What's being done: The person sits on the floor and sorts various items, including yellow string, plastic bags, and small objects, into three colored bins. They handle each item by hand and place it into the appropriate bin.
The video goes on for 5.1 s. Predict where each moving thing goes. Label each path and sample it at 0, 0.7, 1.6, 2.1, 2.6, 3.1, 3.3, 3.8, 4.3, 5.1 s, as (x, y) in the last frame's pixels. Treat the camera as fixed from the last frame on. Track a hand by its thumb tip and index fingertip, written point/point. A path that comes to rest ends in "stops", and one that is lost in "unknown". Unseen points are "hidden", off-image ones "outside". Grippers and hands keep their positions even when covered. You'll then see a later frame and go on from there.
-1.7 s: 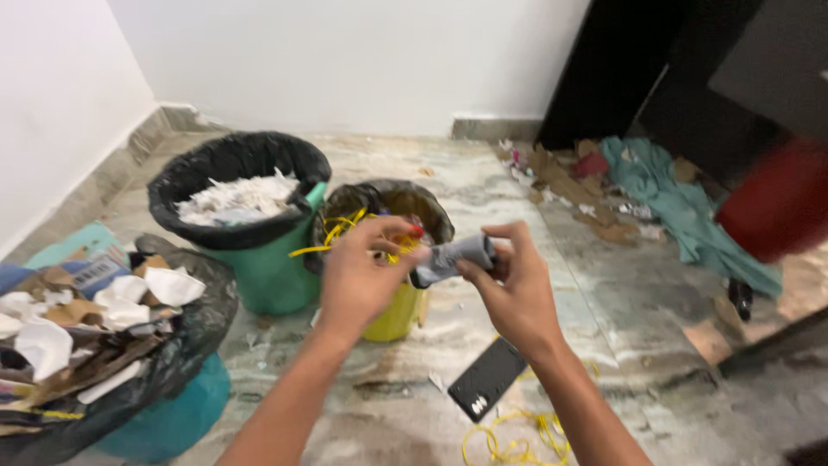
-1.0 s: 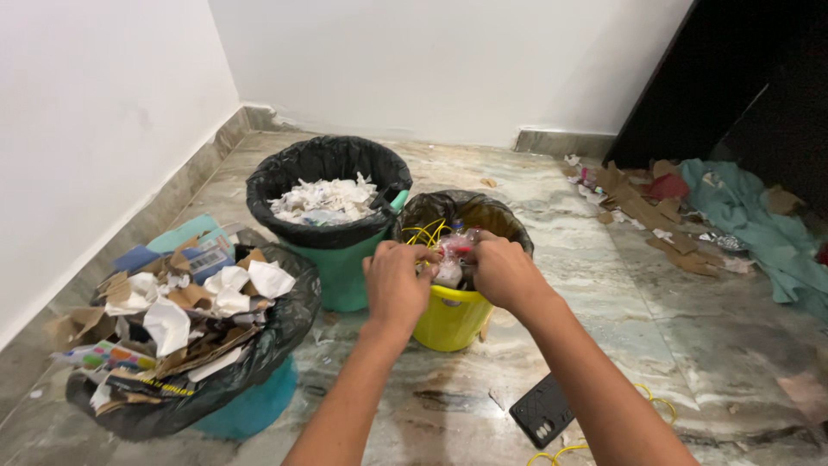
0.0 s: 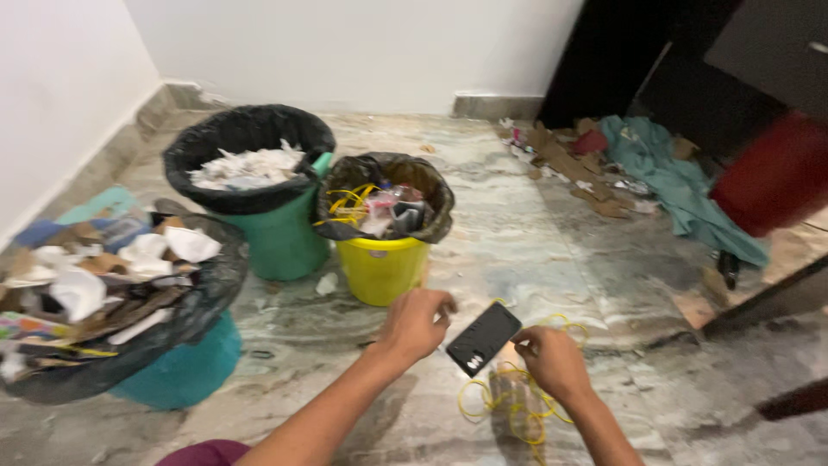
yellow string: (507, 395) (501, 353) (460, 282) (442, 269) (472, 317) (458, 313) (451, 296) (515, 272) (516, 291) (481, 317)
left hand: (443, 315)/(452, 309) (504, 318)/(509, 285) (448, 252)/(464, 261) (446, 258)/(443, 255) (474, 302)/(464, 318) (466, 300)/(459, 308) (468, 279)/(466, 287) (468, 300)/(470, 321) (488, 303)/(477, 327) (454, 334)/(453, 345)
right hand: (517, 347)/(515, 337) (517, 298)/(511, 285) (474, 294)/(474, 297) (486, 278)/(479, 288) (496, 280)/(497, 286) (466, 307)/(465, 307) (475, 284)/(474, 297) (552, 254)/(534, 274) (571, 275)/(551, 301) (499, 303)/(489, 335)

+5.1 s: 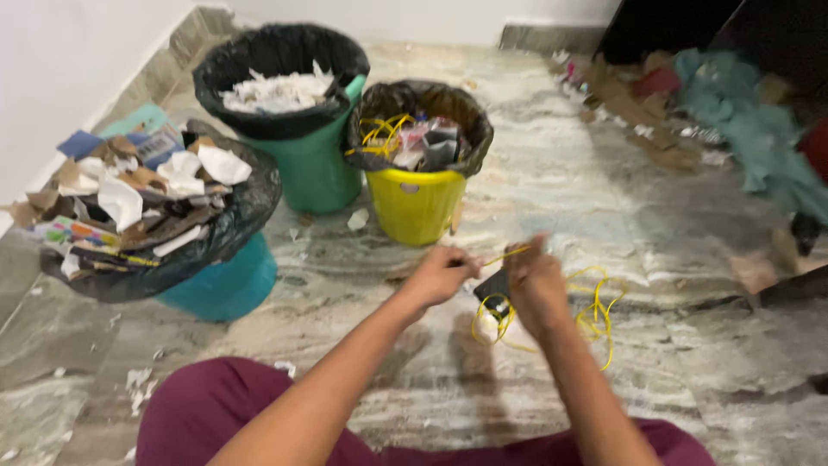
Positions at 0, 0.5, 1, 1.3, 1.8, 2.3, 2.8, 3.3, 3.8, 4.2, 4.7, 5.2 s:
yellow string: (512, 254) (517, 260) (506, 273) (484, 267) (455, 198) (404, 115) (390, 116) (403, 110) (390, 133) stops
yellow string: (493, 320) (493, 320) (493, 320) (493, 320) (493, 320) (493, 320) (493, 320) (493, 320) (493, 320) (510, 314) (516, 306) (488, 246)
left hand: (482, 267)/(479, 278) (491, 268)/(492, 271) (503, 300)/(508, 296) (474, 270)/(487, 261) (442, 197)/(442, 185) (383, 116)/(376, 94) (360, 141)/(368, 125) (371, 126)/(384, 126) (508, 249)/(519, 247) (508, 311)/(514, 286) (513, 269)/(508, 277) (447, 213)/(438, 225)
right hand: (533, 238)/(519, 271) (524, 227)/(513, 257) (536, 235)/(492, 258) (512, 235)/(487, 243) (447, 203)/(448, 183) (394, 99)/(392, 78) (377, 136)/(371, 126) (395, 137)/(395, 104) (549, 258)/(547, 251) (541, 310)/(547, 301) (523, 273)/(522, 275) (505, 251)/(493, 267)

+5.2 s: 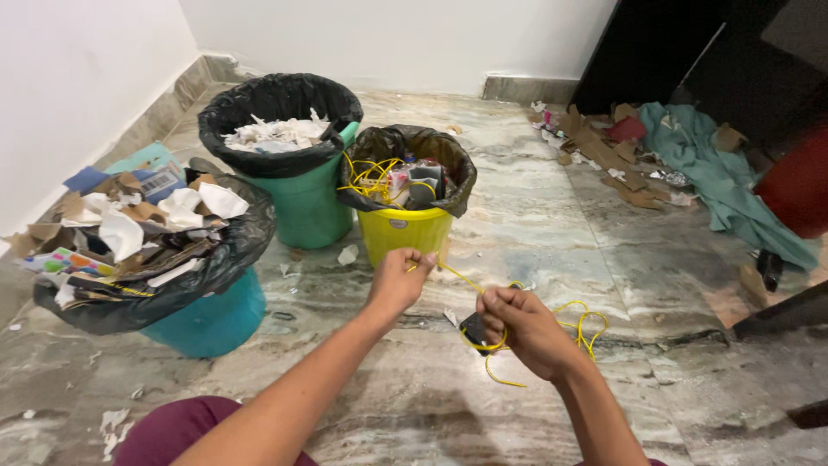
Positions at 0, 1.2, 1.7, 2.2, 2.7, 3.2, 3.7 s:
yellow string: (474, 287) (457, 261) (431, 210) (372, 178) (373, 165) (377, 185) (377, 185)
left hand: (434, 255)/(426, 266) (454, 296)/(451, 303) (416, 206)/(414, 203) (359, 181)/(362, 167) (356, 156)/(365, 149) (506, 261)/(515, 248) (541, 342)/(550, 329)
right hand: (488, 291)/(478, 307) (454, 266)/(455, 267) (439, 225)/(430, 216) (380, 168)/(372, 165) (371, 183)/(359, 166) (534, 259)/(534, 258) (555, 352)/(561, 352)

